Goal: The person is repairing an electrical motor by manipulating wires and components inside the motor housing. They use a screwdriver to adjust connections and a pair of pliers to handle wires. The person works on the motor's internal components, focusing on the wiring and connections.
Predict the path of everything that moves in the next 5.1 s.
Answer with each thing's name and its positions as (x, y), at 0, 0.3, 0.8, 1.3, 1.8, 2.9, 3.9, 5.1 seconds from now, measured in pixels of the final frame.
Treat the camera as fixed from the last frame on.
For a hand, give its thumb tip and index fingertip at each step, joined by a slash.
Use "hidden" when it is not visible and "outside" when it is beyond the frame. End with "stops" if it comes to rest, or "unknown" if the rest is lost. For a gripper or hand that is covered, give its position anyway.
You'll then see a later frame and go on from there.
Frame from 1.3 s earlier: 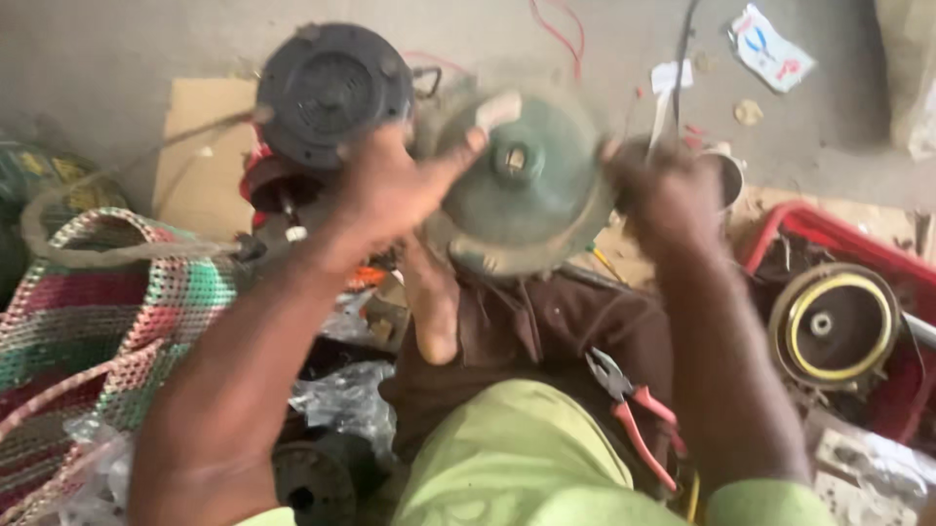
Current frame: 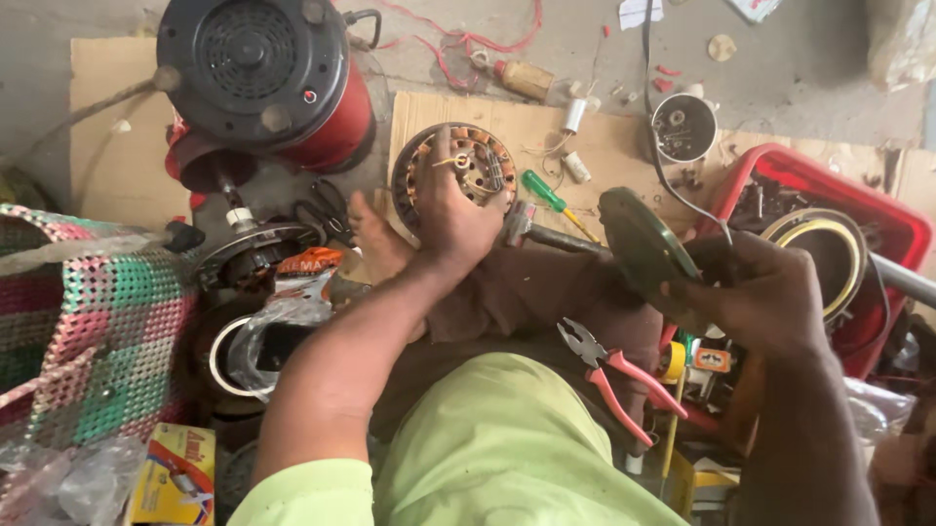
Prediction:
round green motor cover with grey inside: (648, 251) (637, 261) (632, 257) (565, 259) (577, 328) (582, 301) (565, 295) (631, 219)
thin white wire pieces: hidden (713, 251) (710, 246) (592, 370) (671, 305) (681, 316) (663, 314) (707, 251)
left hand: (506, 193)/(444, 123) (494, 192)/(440, 134) (456, 206)/(429, 165) (526, 261)/(552, 251) (558, 300)/(579, 297) (491, 243)/(473, 199) (568, 332)/(556, 308) (489, 252)/(431, 137)
right hand: (676, 286)/(683, 258) (658, 303)/(668, 273) (651, 294)/(660, 261) (580, 381)/(592, 357) (636, 340)/(632, 309) (633, 331)/(641, 306) (606, 331)/(618, 295) (654, 235)/(666, 234)

